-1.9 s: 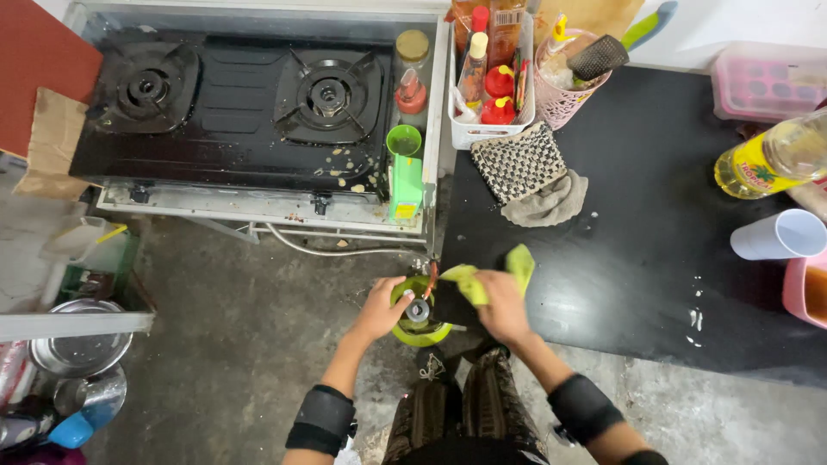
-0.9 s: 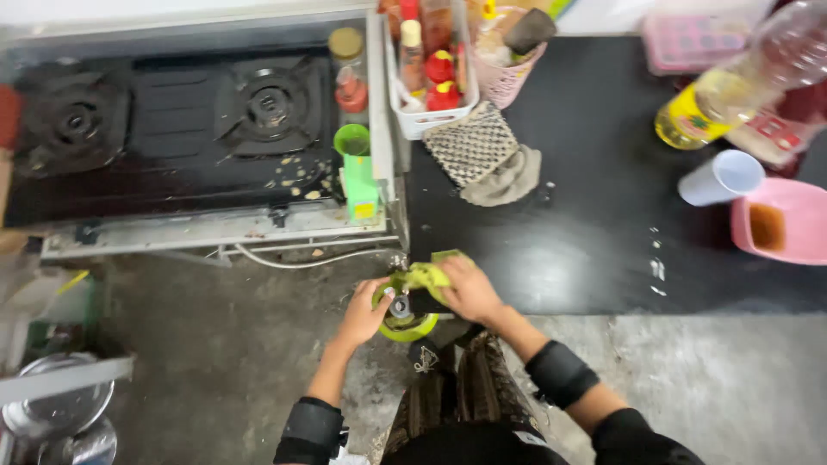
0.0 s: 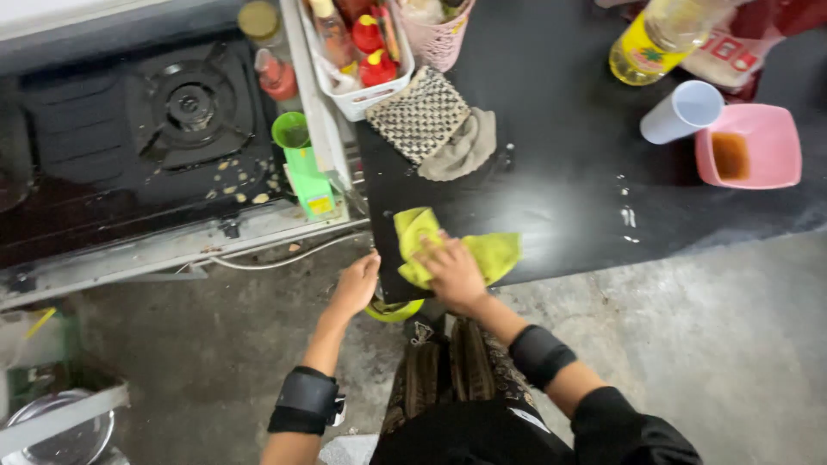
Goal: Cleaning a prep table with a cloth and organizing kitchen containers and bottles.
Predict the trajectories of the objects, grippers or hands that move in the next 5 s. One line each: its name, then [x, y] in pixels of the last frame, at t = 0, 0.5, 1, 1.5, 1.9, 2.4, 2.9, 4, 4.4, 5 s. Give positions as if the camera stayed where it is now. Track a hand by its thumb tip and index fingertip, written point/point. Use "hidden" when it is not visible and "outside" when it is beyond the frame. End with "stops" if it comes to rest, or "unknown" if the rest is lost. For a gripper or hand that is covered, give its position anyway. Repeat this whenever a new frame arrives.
lime green cloth: [450, 251] [418, 299] [616, 220] [613, 231] stops
gray rag: [463, 147] [463, 147] [463, 147] [466, 160] [559, 146] [613, 170] stops
checkered woven pot holder: [419, 114] [419, 114] [419, 114] [428, 123] [426, 132] [525, 178] [551, 222] [535, 207] stops
cooking oil bottle with yellow cap: [665, 31] [665, 31] [665, 31] [665, 31] [665, 31] [665, 31] [665, 31] [665, 31] [705, 12] outside
dark red rice bag: [737, 45] [737, 45] [737, 45] [737, 45] [737, 45] [737, 45] [737, 45] [737, 45] outside outside
left hand: [376, 259]/[375, 253] [367, 277]/[358, 258] [416, 254]/[408, 236] [435, 181]/[430, 158] [444, 168]/[436, 161] [536, 212]/[525, 211] [552, 217]/[539, 211] [700, 103]/[672, 60] [778, 28]/outside [809, 12]/outside
right hand: [432, 281]/[414, 251] [409, 324]/[393, 306] [590, 216]/[594, 197] [491, 172]/[474, 140] [587, 156]/[596, 137] [640, 187]/[623, 164] [588, 200]/[588, 187] [814, 63]/outside outside outside

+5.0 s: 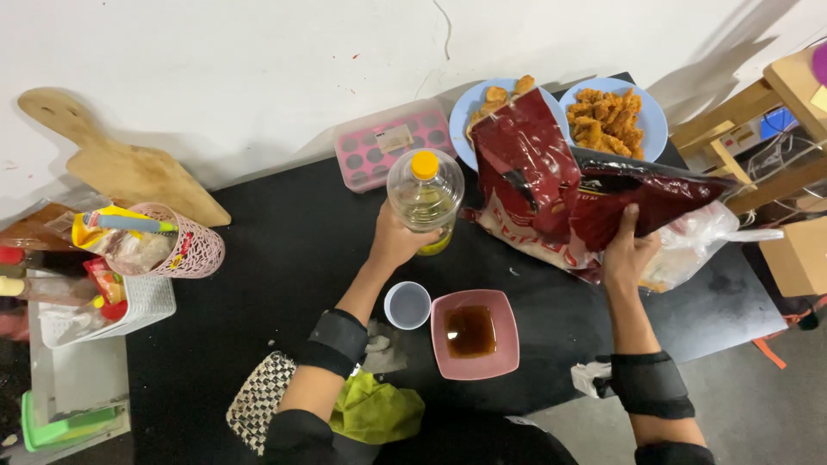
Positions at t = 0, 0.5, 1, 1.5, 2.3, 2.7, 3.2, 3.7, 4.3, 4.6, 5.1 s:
dark red rice bag: [575, 187] [576, 192] [527, 207] stops
pink perforated utensil holder: [174, 242] [174, 242] [174, 242] [174, 242] [299, 239] [358, 225] [347, 221] stops
wooden cutting board: [127, 168] [127, 168] [127, 168] [127, 168] [127, 168] [127, 168] [145, 186] [205, 146] [361, 76] [366, 72] [358, 89]
left hand: [440, 230]/[422, 190] [428, 252]/[379, 206] [335, 348]/[322, 310] [175, 389]/[162, 365] [206, 361]/[203, 337] [215, 289]/[208, 271] [146, 166]/[77, 142] [183, 135]/[162, 125] [344, 43]/[337, 32] [336, 56]/[329, 25] [263, 243]/[255, 212]
right hand: [631, 206]/[621, 209] [576, 257]/[627, 265] [361, 351]/[353, 330] [175, 281]/[193, 282] [327, 252]/[318, 262] [379, 237]/[367, 239] [341, 298]/[350, 286] [341, 301]/[345, 283] [397, 265]/[398, 250] [394, 262]/[395, 248] [337, 300]/[338, 280]

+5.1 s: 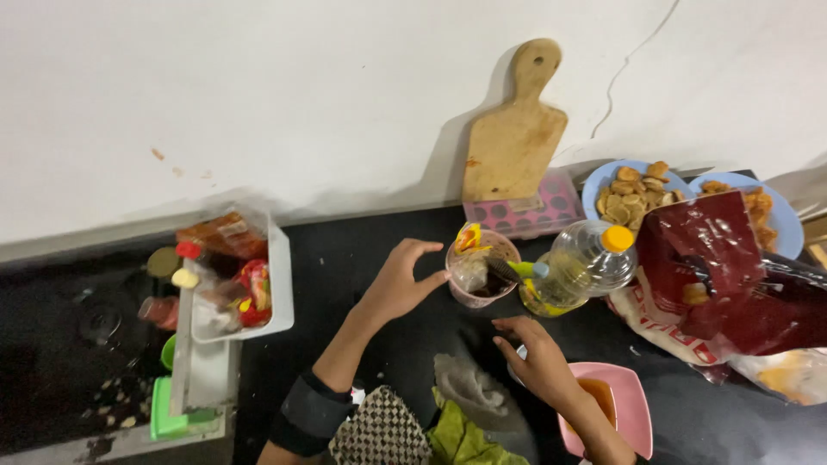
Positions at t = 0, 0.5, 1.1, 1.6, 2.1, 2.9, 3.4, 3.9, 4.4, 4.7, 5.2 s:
checkered woven pot holder: [380, 430] [402, 459] [420, 442] [411, 464] stops
pale blue plastic cup: [521, 362] [521, 362] [521, 362] [536, 358] [441, 354] [356, 271] [326, 266] [329, 267] [349, 285] [392, 310] [407, 315]
white basket of condiments: [238, 282] [238, 282] [238, 282] [238, 282] [237, 271] [239, 351] [232, 433] [235, 431] [235, 429] [228, 439] [237, 433]
left hand: [446, 278]/[438, 248] [388, 446]/[384, 415] outside/[405, 454] [348, 389]/[342, 376] [246, 309]/[263, 309] [231, 405]/[259, 398] outside outside outside outside [195, 452]/[194, 431]
right hand: [497, 343]/[498, 324] [458, 440]/[468, 396] [471, 439]/[493, 404] [517, 364]/[574, 341] [430, 373]/[463, 327] [350, 294]/[362, 252] [332, 289]/[312, 248] [336, 293]/[312, 252] [351, 314]/[336, 271] [372, 338]/[395, 297] [324, 409]/[336, 385]

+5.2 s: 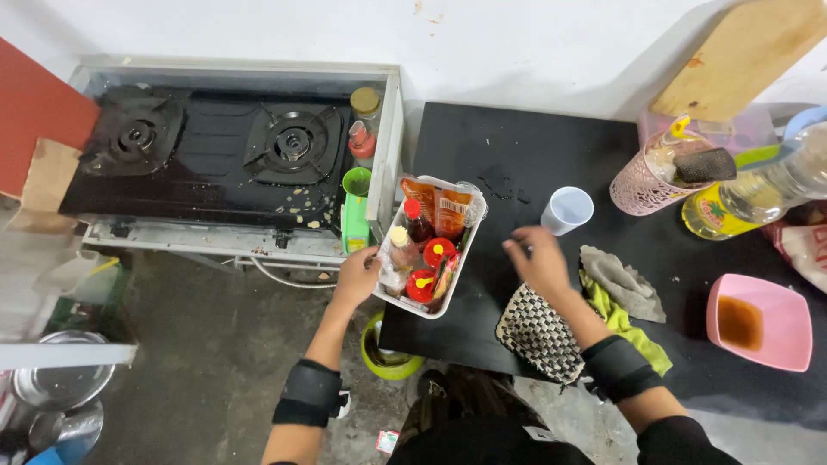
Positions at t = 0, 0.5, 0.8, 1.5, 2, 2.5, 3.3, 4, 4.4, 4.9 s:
lime green cloth: [625, 329] [625, 329] [625, 329] [625, 329] [625, 329] [625, 329] [625, 329] [624, 317] [704, 301] [720, 283]
checkered woven pot holder: [541, 333] [541, 333] [541, 333] [541, 333] [541, 333] [541, 333] [541, 333] [554, 336] [560, 332] [560, 332]
pale blue plastic cup: [567, 211] [567, 211] [567, 211] [567, 211] [567, 211] [567, 211] [567, 211] [567, 211] [567, 211] [600, 214]
white basket of condiments: [428, 247] [435, 252] [477, 276] [753, 383] outside [805, 366] outside stops
left hand: [378, 260]/[376, 247] [397, 261]/[397, 250] [447, 276]/[448, 266] [770, 370]/[782, 356] outside outside [748, 361]/[744, 309] [518, 344]/[515, 318] [545, 274]/[538, 249] [614, 234]/[599, 187]
right hand: [507, 245]/[520, 230] [472, 248]/[476, 256] [527, 275]/[527, 278] outside outside outside [776, 366]/[817, 336] [646, 334]/[644, 316] [769, 302]/[746, 286] [746, 273]/[739, 265]

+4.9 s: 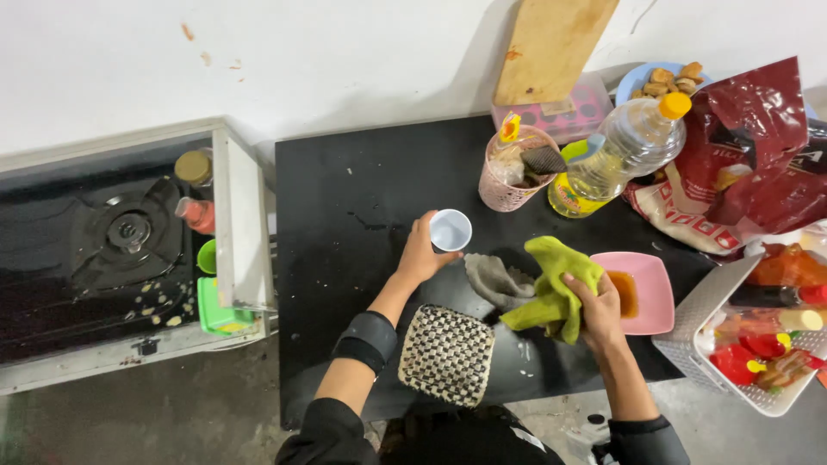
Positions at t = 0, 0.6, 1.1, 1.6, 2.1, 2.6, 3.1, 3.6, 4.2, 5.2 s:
lime green cloth: [556, 287] [547, 270] [373, 325] [354, 314] [337, 329] [357, 307] [372, 286] [398, 270] [390, 265] [421, 200]
checkered woven pot holder: [446, 354] [446, 354] [446, 354] [446, 354] [446, 354] [446, 354] [446, 354] [446, 354] [446, 354] [432, 308]
pale blue plastic cup: [448, 231] [495, 248] stops
left hand: [459, 254]/[433, 210] [491, 267]/[487, 232] [356, 313]/[345, 298] [302, 386]/[280, 342] [305, 387]/[287, 342] [303, 387]/[286, 342] [298, 390]/[282, 345] [300, 391]/[282, 345] [305, 365]/[279, 313] [373, 320]/[369, 293]
right hand: [570, 276]/[568, 265] [597, 265]/[578, 250] [444, 261]/[442, 255] [374, 297]/[374, 289] [370, 303]/[371, 298] [388, 269]/[399, 251] [345, 316]/[341, 302] [406, 266]/[404, 253] [371, 287]/[376, 257] [415, 207]/[412, 189]

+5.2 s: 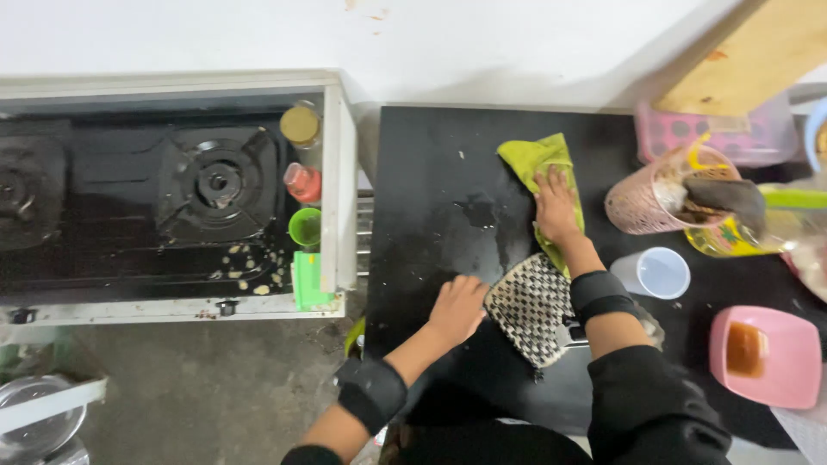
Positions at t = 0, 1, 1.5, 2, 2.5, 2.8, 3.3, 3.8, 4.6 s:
lime green cloth: [545, 187] [508, 251] [523, 145] [458, 209] [481, 235] [505, 150] [410, 190] [438, 172] [408, 239]
checkered woven pot holder: [534, 309] [552, 361] stops
left hand: [484, 316]/[485, 286] [396, 322]/[363, 288] [391, 321]/[369, 288] [389, 318]/[368, 286] [386, 318]/[364, 286] [385, 320]/[363, 288] [381, 317]/[360, 285] [381, 315]/[366, 283] [376, 313]/[359, 280]
right hand: [537, 195]/[537, 173] [473, 270]/[474, 242] [497, 144]/[504, 117] [429, 227]/[418, 202] [470, 250]/[461, 219] [483, 154]/[488, 127] [389, 212]/[375, 185] [422, 184]/[410, 159] [386, 259]/[369, 236]

